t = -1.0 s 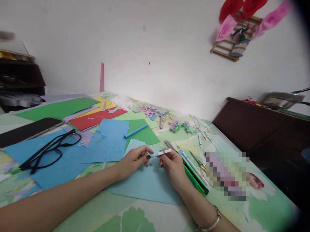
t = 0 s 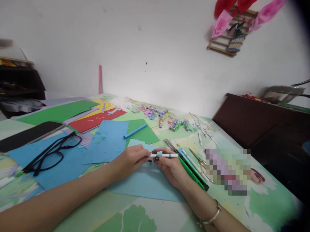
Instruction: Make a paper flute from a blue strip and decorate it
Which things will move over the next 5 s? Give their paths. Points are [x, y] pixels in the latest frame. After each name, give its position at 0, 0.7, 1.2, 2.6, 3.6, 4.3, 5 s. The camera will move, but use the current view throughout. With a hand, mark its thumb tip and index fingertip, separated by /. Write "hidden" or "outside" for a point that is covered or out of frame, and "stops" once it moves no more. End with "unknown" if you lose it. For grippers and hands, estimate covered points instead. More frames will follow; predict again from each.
white marker with blue bands: [163, 155] [105, 152] [106, 148] stops
curled light blue paper strip: [155, 157] [159, 169] [159, 169] [151, 159] [151, 161] [152, 156] [150, 155]
left hand: [148, 156]/[149, 160] [117, 134]/[107, 136] [146, 195]/[165, 185] [152, 154]/[152, 154] [149, 147]/[146, 144] [147, 144]/[143, 140] [140, 135]/[137, 132]
right hand: [157, 158]/[157, 151] [168, 144]/[161, 145] [166, 147]/[160, 147] [152, 165]/[151, 155] [154, 162]/[152, 152] [157, 160]/[155, 153] [156, 165]/[155, 154]

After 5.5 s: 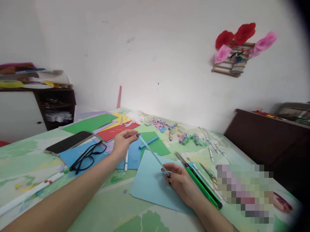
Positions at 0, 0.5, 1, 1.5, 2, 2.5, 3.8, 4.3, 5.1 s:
curled light blue paper strip: [153, 155] [138, 145] [139, 143] [164, 175] [171, 178] [191, 184] [202, 184] [202, 170] [202, 144]
blue paper flute tube with dots: [149, 142] [149, 142] [149, 142] [149, 142] [148, 143] [155, 143] [178, 165] [184, 182] [183, 147]
left hand: [141, 135]/[137, 132] [124, 129]/[125, 129] [137, 135]/[137, 134] [166, 170]/[164, 167] [145, 146]/[144, 143] [147, 147]/[147, 143] [161, 172]/[163, 168] [173, 229]/[185, 174] [199, 128]/[197, 133]
right hand: [169, 178]/[165, 167] [169, 176]/[167, 167] [168, 173]/[166, 168] [162, 174]/[162, 174] [173, 171]/[173, 171] [189, 165]/[189, 165] [202, 159]/[202, 161] [203, 155]/[201, 158] [207, 125]/[207, 127]

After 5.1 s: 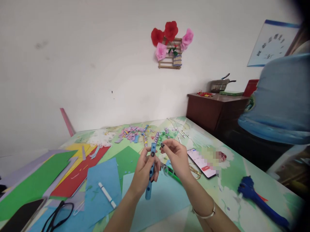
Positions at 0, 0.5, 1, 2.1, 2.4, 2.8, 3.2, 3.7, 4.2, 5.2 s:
curled light blue paper strip: [162, 165] [171, 181] [174, 190] [149, 180] [149, 176] [147, 177] [137, 186] [139, 175] [147, 163] [140, 169]
blue paper flute tube with dots: [151, 171] [158, 162] [163, 164] [147, 164] [145, 163] [143, 164] [146, 177] [143, 172] [141, 163] [134, 153]
left hand: [156, 152]/[157, 153] [155, 154]/[157, 149] [156, 158]/[154, 148] [145, 152]/[141, 145] [143, 151]/[138, 145] [139, 152]/[135, 144] [141, 159]/[139, 150] [140, 156]/[138, 148] [138, 153]/[134, 145] [130, 146]/[123, 142]
right hand: [162, 144]/[163, 144] [163, 149]/[160, 151] [164, 153]/[159, 152] [161, 150]/[161, 152] [161, 154]/[168, 154] [156, 160]/[153, 156] [144, 185]/[137, 184] [144, 169]/[145, 171] [157, 155]/[155, 157] [141, 183]/[134, 182]

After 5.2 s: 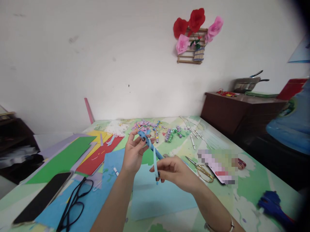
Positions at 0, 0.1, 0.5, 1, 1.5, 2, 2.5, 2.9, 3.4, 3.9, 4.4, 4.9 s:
curled light blue paper strip: [155, 162] [154, 162] [160, 162] [159, 167] [170, 181] [174, 181] [172, 186] [172, 185] [173, 186] [173, 187] [167, 184] [166, 191]
blue paper flute tube with dots: [152, 146] [152, 146] [151, 147] [159, 158] [170, 168] [171, 166] [174, 171] [175, 170] [177, 173] [177, 176] [173, 176] [169, 183]
left hand: [147, 138]/[140, 133] [147, 138]/[140, 133] [148, 140]/[142, 133] [158, 146]/[154, 139] [171, 158]/[167, 149] [171, 164]/[171, 154] [170, 165]/[172, 158] [170, 162]/[172, 151] [173, 162]/[175, 150] [173, 163]/[175, 152] [174, 161]/[176, 153] [174, 162]/[177, 157]
right hand: [156, 175]/[149, 173] [157, 180]/[149, 179] [165, 173]/[160, 175] [177, 154]/[170, 150] [174, 155]/[169, 152] [179, 161]/[173, 159] [183, 166]/[176, 165] [185, 160]/[180, 161] [184, 158]/[178, 161] [189, 164]/[181, 161] [276, 211]/[280, 203] [280, 217]/[282, 211]

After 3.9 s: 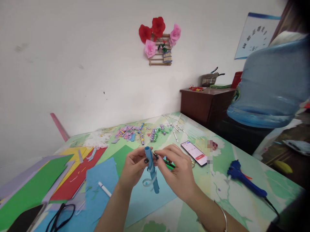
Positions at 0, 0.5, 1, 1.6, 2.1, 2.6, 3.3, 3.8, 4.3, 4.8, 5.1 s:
curled light blue paper strip: [149, 180] [146, 179] [146, 187] [150, 193] [148, 194] [150, 196] [149, 201] [149, 201] [149, 202] [148, 201] [142, 194]
blue paper flute tube with dots: [152, 169] [150, 171] [149, 178] [152, 184] [151, 184] [153, 184] [153, 187] [153, 186] [153, 188] [151, 187] [144, 180]
blue hot glue gun: [245, 179] [237, 172] [239, 172] [201, 195] [188, 191] [188, 192] [188, 191] [186, 193] [187, 195] [195, 200] [211, 191]
left hand: [148, 159]/[149, 149] [149, 157]/[152, 150] [151, 158]/[154, 153] [155, 163]/[160, 158] [157, 165]/[160, 159] [160, 168]/[162, 161] [159, 168]/[163, 159] [159, 168]/[163, 159] [159, 169]/[163, 159] [158, 168]/[162, 158] [148, 161]/[149, 151]
right hand: [161, 156]/[154, 155] [236, 173]/[238, 166] [239, 177]/[240, 172] [191, 199]/[188, 196] [182, 196]/[181, 198] [182, 195]/[181, 200] [182, 196]/[178, 199] [181, 198]/[179, 204] [180, 199]/[179, 204] [184, 201]/[184, 201] [207, 199]/[207, 196]

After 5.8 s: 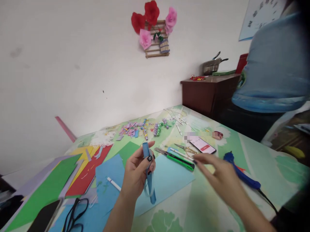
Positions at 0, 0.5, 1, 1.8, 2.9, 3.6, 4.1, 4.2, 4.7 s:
curled light blue paper strip: [150, 186] [156, 183] [157, 180] [157, 174] [157, 175] [156, 174] [157, 176] [158, 176] [157, 179]
blue paper flute tube with dots: [149, 173] [154, 169] [155, 165] [156, 166] [156, 166] [157, 172] stops
left hand: [152, 155]/[152, 142] [157, 158]/[154, 146] [151, 156]/[153, 146] [154, 158]/[155, 148] [156, 158]/[157, 149] [152, 156]/[151, 146] [155, 159]/[152, 151] [156, 160]/[153, 151] [156, 164]/[155, 158]
right hand: [200, 161]/[196, 159] [159, 157]/[157, 161] [160, 153]/[158, 157] [161, 151]/[157, 153] [161, 153]/[155, 152] [164, 154]/[158, 152] [164, 156]/[159, 155] [164, 156]/[160, 155] [161, 158]/[161, 159]

